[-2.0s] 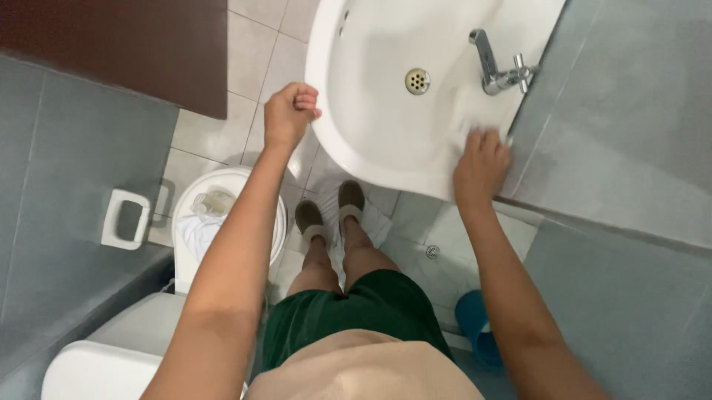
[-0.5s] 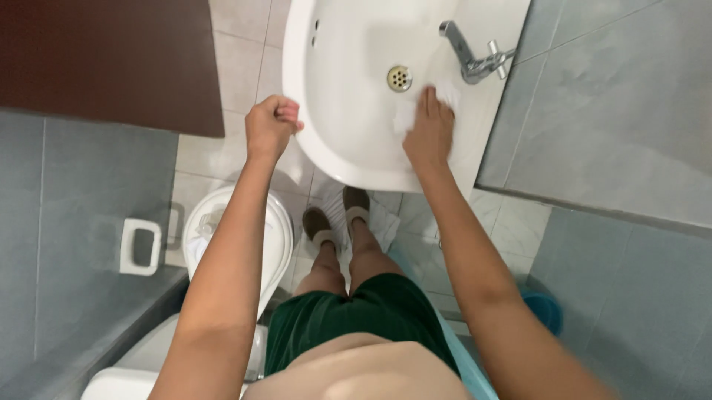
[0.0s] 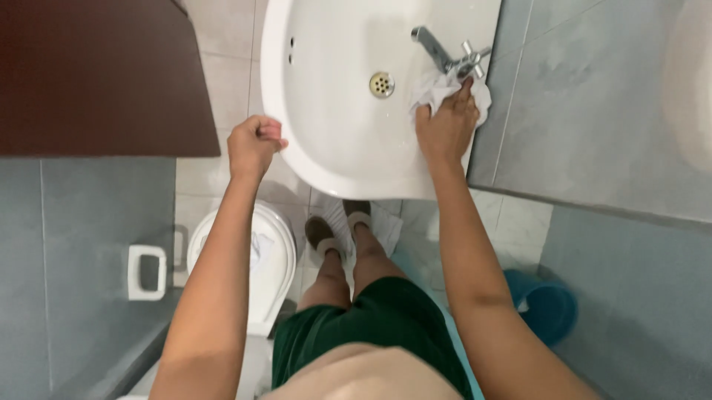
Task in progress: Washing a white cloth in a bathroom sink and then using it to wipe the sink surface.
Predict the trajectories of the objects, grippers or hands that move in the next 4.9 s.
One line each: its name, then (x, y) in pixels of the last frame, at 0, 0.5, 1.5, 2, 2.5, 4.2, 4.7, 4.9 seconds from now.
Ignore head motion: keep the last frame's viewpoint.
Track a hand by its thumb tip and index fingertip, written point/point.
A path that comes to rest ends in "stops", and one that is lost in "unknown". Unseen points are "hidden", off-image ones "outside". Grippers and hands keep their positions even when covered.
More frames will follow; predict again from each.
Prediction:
small white cloth: (452, 96) (434, 116) (454, 106) (439, 51) (428, 12) hidden outside (459, 9)
left hand: (285, 144)/(279, 129) (282, 139)/(276, 125) (378, 108)/(376, 79) (405, 89)/(406, 53) (392, 78)/(389, 37) (290, 152)/(262, 86) (283, 150)/(252, 86) (284, 150)/(254, 85)
right hand: (432, 96)/(464, 81) (413, 128)/(446, 94) (465, 101)/(468, 79) unknown

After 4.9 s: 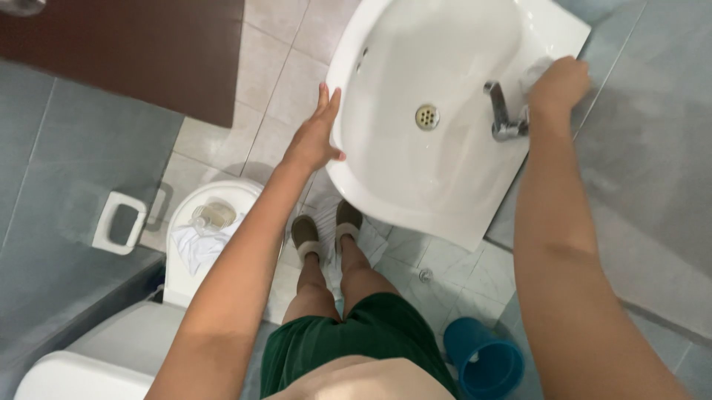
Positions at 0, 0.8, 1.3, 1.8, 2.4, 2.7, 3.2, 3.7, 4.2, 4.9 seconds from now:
small white cloth: (537, 76) (469, 10) (455, 124) (435, 126) (413, 129) (443, 108) (375, 117) (447, 71) (389, 153) (446, 123)
chrome cross-shaped tap handle: (525, 126) (525, 126) (525, 126) (525, 126) (525, 126) (525, 126) (525, 126) (525, 126) (525, 126) (516, 140)
left hand: (341, 160)/(336, 85) (340, 163)/(335, 86) (339, 164)/(334, 87) (343, 162)/(340, 87) (343, 164)/(340, 90) (342, 163)/(340, 89) (349, 159)/(348, 86) (340, 159)/(337, 86) (374, 155)/(388, 116) (442, 108)/(446, 103)
right hand: (548, 75)/(559, 68) (483, 14)/(481, 13) (455, 106)/(451, 94) outside (410, 134)/(406, 127) (431, 122)/(436, 104) (375, 122)/(379, 111) (446, 76)/(450, 62) (393, 155)/(388, 140) (505, 136)/(491, 120)

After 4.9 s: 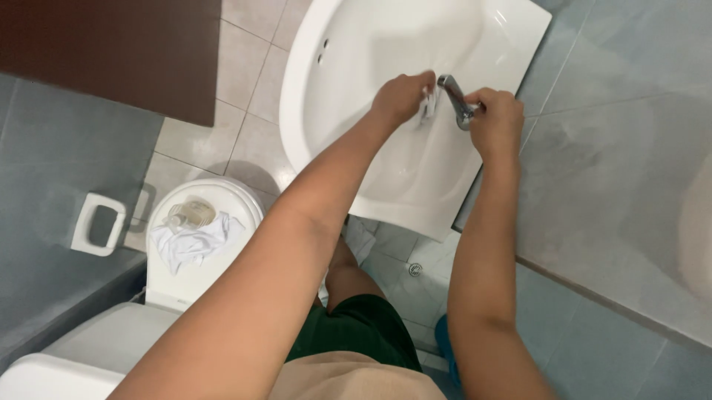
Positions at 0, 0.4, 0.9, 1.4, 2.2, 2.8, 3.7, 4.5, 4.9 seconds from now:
small white cloth: (427, 106) (423, 106) (416, 83) (405, 82) (380, 125) (387, 117) (373, 116) (379, 107) (385, 105)
left hand: (422, 91)/(427, 86) (432, 89)/(443, 81) (442, 35)/(440, 32) (381, 67)/(382, 48) (371, 87)/(381, 94) (395, 82)/(395, 89) (387, 98)/(370, 97) (324, 123)/(329, 105) (320, 122)/(329, 103)
right hand: (483, 112)/(468, 97) (478, 115)/(463, 106) (411, 99)/(414, 87) (435, 72)/(420, 75) (401, 88)/(376, 96) (419, 97)/(378, 87) (359, 122)/(375, 112) (356, 119)/(386, 101) (379, 82)/(385, 83)

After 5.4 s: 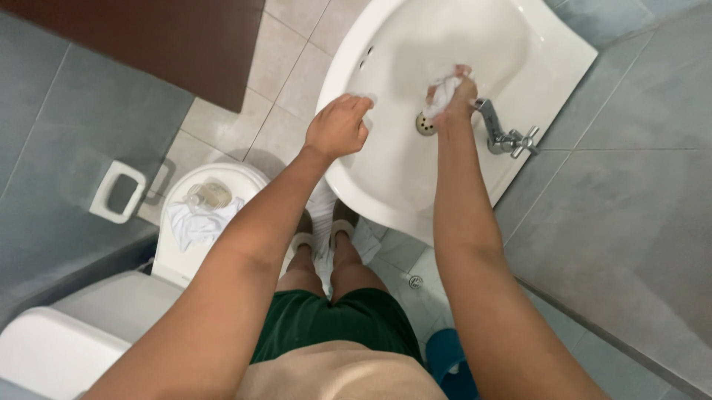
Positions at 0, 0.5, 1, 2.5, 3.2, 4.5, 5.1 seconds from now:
small white cloth: (443, 96) (420, 107) (432, 111) (408, 148) (403, 171) (425, 147) (415, 132)
chrome cross-shaped tap handle: (525, 142) (525, 142) (525, 142) (525, 142) (525, 142) (525, 142) (545, 168)
left hand: (356, 123)/(369, 105) (435, 119)/(403, 99) (467, 99)/(447, 106) (377, 131)/(395, 122) (391, 140)/(394, 128) (457, 118)/(436, 136) (429, 129)/(422, 114)
right hand: (454, 75)/(458, 73) (453, 103)/(437, 85) (399, 126)/(410, 94) (392, 159)/(411, 131) (400, 153)/(410, 146) (404, 146)/(412, 139) (527, 151)/(533, 148)

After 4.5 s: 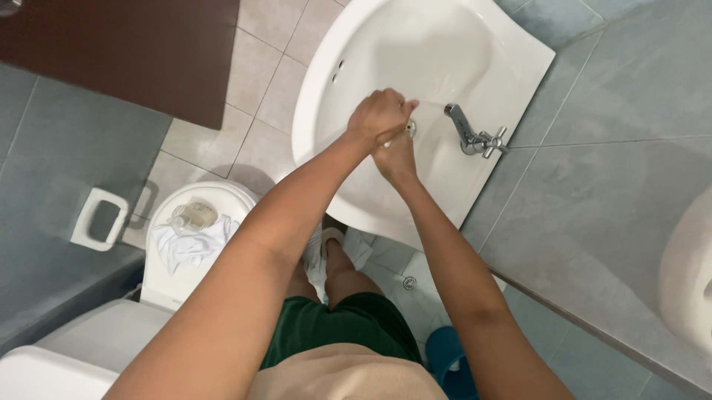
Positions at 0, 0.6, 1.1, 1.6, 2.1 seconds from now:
small white cloth: (388, 131) (379, 120) (403, 133) (390, 154) hidden
left hand: (415, 99)/(398, 119) (392, 115)/(385, 102) (418, 107)/(426, 106) (443, 103)/(427, 124) (383, 92)/(382, 111)
right hand: (368, 132)/(377, 125) (483, 127)/(489, 124) (416, 127)/(434, 102) (370, 141)/(373, 137) (363, 141)/(377, 141)

